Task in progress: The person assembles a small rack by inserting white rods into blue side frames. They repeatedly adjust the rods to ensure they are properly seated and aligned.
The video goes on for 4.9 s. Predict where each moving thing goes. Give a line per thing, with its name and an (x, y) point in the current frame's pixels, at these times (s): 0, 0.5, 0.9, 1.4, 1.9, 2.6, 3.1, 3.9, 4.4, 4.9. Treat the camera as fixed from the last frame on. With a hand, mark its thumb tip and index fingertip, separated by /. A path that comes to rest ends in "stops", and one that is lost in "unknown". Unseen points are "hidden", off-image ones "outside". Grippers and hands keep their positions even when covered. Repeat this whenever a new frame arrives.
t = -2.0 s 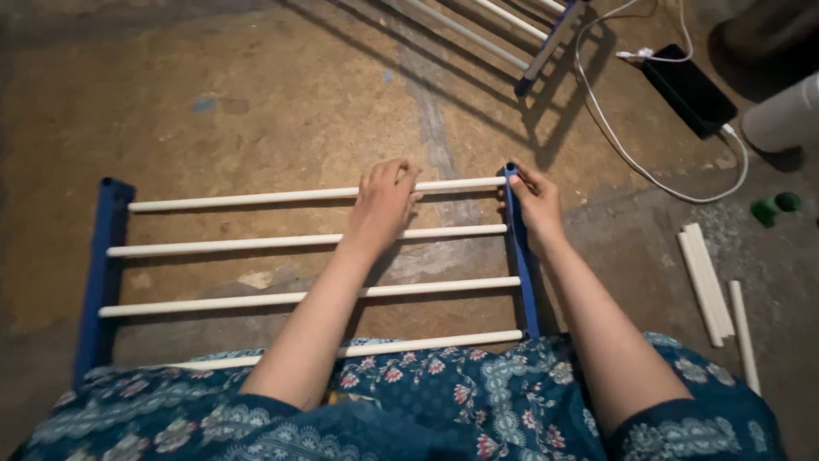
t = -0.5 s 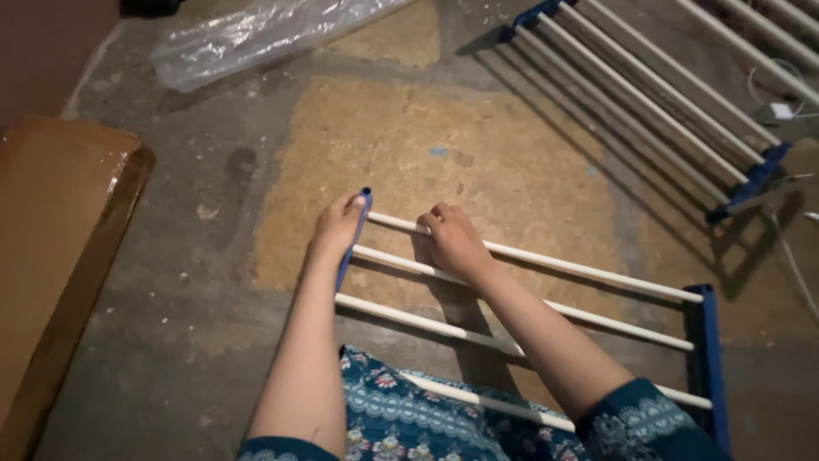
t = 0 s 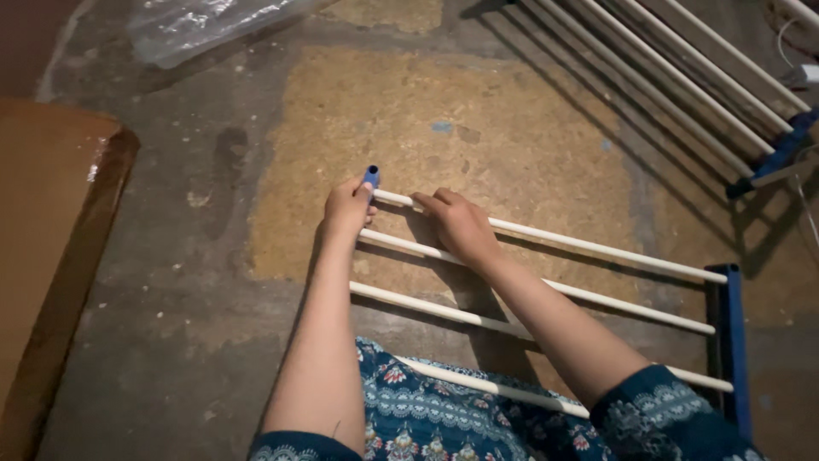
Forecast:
rack shelf with four white rods and blue side frames: (527, 307) (529, 308) (529, 305) (535, 312) (535, 314) (544, 312) (529, 301) (520, 307) stops
left hand: (369, 184)/(373, 179) (374, 184)/(383, 178) (376, 183)/(387, 179) (383, 187)/(394, 185) (378, 194)/(376, 202) (491, 267)/(490, 235) (472, 286)/(473, 264) (499, 307)/(496, 282) (504, 310)/(504, 286) (507, 312)/(505, 287)
right hand: (434, 217)/(414, 197) (439, 210)/(417, 185) (444, 210)/(419, 185) (443, 212)/(422, 188) (439, 227)/(436, 197) (785, 325)/(798, 307) (685, 325)/(694, 308) (704, 342)/(718, 315) stops

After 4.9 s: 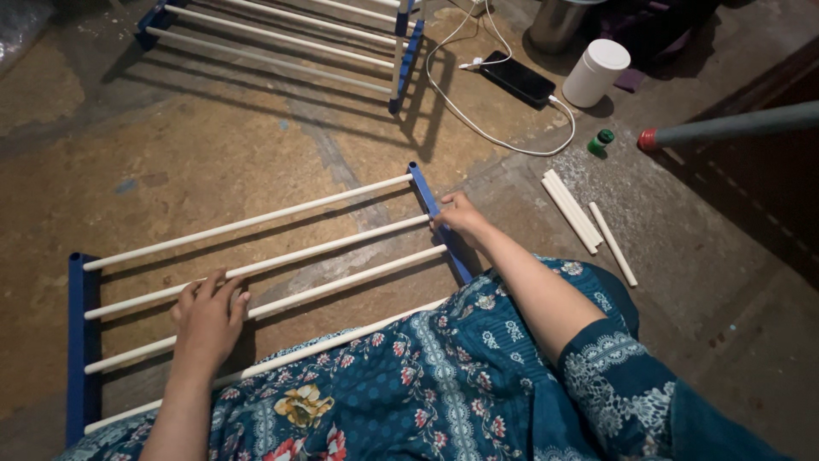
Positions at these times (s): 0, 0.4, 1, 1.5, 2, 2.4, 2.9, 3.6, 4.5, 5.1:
rack shelf with four white rods and blue side frames: (271, 286) (273, 283) (278, 283) (281, 281) (272, 284) (269, 285) (269, 282) (270, 284) (271, 267) (271, 276)
left hand: (246, 296)/(240, 277) (246, 296)/(241, 278) (248, 297)/(242, 278) (244, 295)/(238, 276) (243, 298)/(237, 278) (243, 298)/(236, 278) (243, 296)/(236, 277) (243, 297)/(237, 277) (393, 206)/(379, 177) (400, 195)/(398, 208)
right hand: (435, 224)/(444, 200) (434, 224)/(433, 212) (436, 223)/(433, 213) (434, 225)/(430, 217) (433, 224)/(430, 215) (432, 226)/(430, 215) (432, 224)/(429, 213) (432, 224)/(429, 213) (421, 189)/(415, 183) (415, 194)/(409, 191)

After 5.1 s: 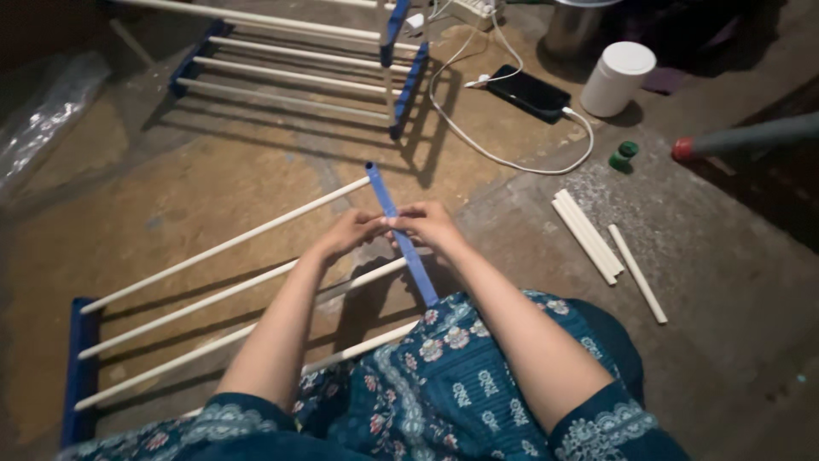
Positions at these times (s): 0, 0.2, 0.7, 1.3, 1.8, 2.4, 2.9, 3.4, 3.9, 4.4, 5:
rack shelf with four white rods and blue side frames: (250, 307) (244, 303) (250, 296) (244, 294) (243, 297) (242, 300) (255, 304) (244, 304) (243, 306) (235, 308) (269, 295)
left hand: (386, 221)/(387, 234) (380, 217)/(379, 231) (383, 209)/(391, 219) (385, 212)/(381, 227) (384, 216)/(371, 230) (381, 217)/(371, 232) (385, 226)/(377, 239) (385, 224)/(380, 236) (382, 225)/(384, 232) (329, 274)/(329, 264) (72, 381)/(73, 386)
right hand: (392, 222)/(389, 218) (388, 223)/(388, 223) (390, 219)/(389, 218) (390, 216)/(391, 221) (391, 221)/(393, 225) (393, 226)/(392, 229) (396, 231)/(392, 237) (394, 233)/(388, 236) (391, 235)/(387, 239) (400, 251)/(406, 253) (414, 257)/(425, 250)

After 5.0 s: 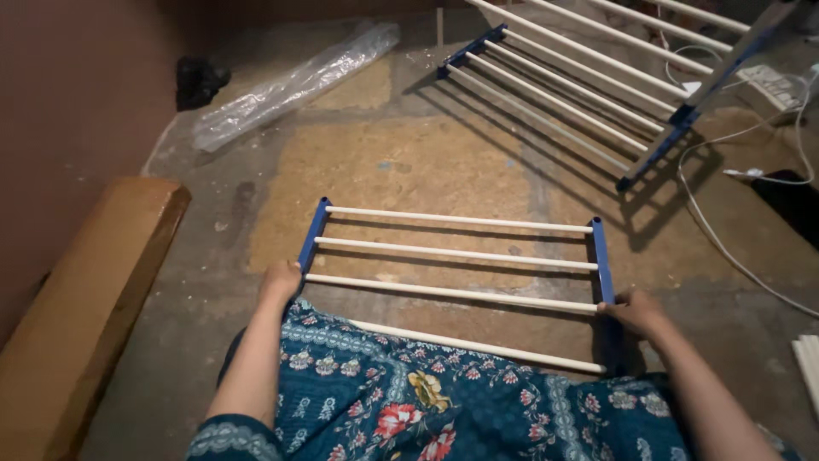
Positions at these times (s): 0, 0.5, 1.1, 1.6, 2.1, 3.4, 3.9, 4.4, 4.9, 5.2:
rack shelf with four white rods and blue side frames: (450, 273) (453, 269) (462, 268) (485, 265) (473, 255) (484, 257) (484, 262) (483, 269) (481, 261) (465, 253)
left hand: (298, 262)/(293, 265) (312, 267)/(308, 276) (326, 276)/(324, 278) (346, 277)/(343, 277) (360, 269)/(360, 266) (362, 271)/(366, 271) (366, 269)/(370, 271) (354, 270)/(361, 279) (342, 264)/(348, 280) (334, 252)/(339, 266)
right hand: (596, 308)/(606, 306) (607, 306)/(619, 304) (639, 304)/(643, 296) (533, 275)/(528, 257) (343, 268)/(346, 260) (360, 270)/(362, 264) (355, 271)/(355, 263) (601, 262)/(610, 251) (686, 350)/(687, 333) (672, 341)/(677, 323)

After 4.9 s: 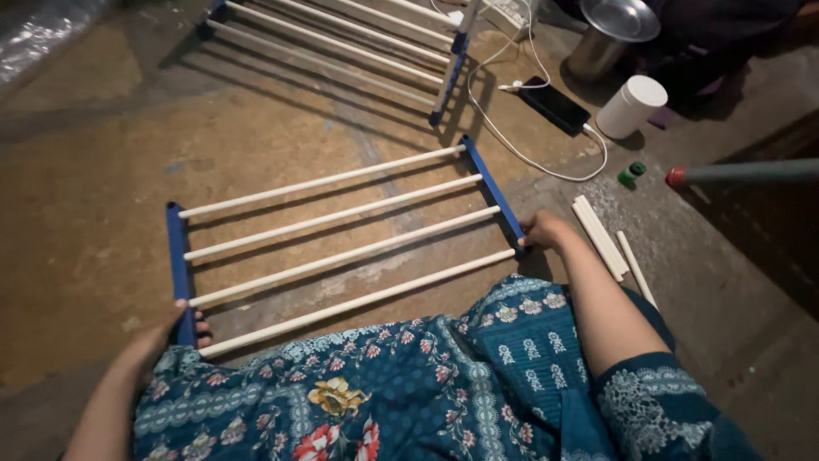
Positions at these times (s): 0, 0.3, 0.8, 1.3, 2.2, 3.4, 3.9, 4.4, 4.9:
rack shelf with four white rods and blue side frames: (348, 234) (330, 231) (338, 233) (326, 233) (324, 227) (316, 234) stops
left hand: (184, 301)/(200, 315) (164, 290)/(179, 305) (154, 295)/(174, 310) (146, 298)/(168, 313) (389, 293)/(384, 275) (385, 286)/(381, 276) stops
right hand: (521, 244)/(517, 231) (512, 241)/(510, 227) (508, 248)/(506, 237) (500, 247)/(498, 241) (498, 238)/(491, 234) (501, 246)/(495, 242) stops

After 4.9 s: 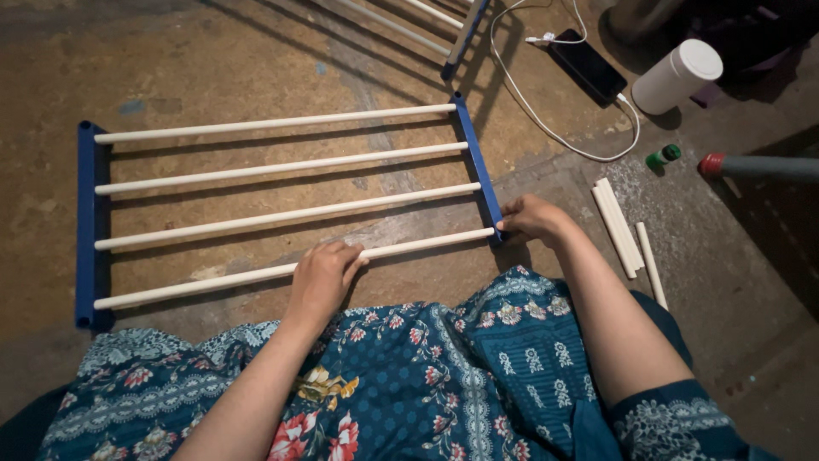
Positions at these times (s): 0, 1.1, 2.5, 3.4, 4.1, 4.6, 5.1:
rack shelf with four white rods and blue side frames: (292, 192) (292, 193) (317, 180) (296, 189) stops
left hand: (365, 261)/(360, 250) (366, 261)/(361, 252) (144, 259)/(143, 272) (124, 281)/(130, 290) (114, 279)/(122, 292) (114, 279)/(122, 289) (121, 278)/(129, 294)
right hand: (499, 227)/(492, 220) (496, 227)/(492, 228) (234, 272)/(235, 266) (220, 285)/(227, 274) (229, 290)/(231, 269) (214, 285)/(218, 269) (219, 284)/(224, 275)

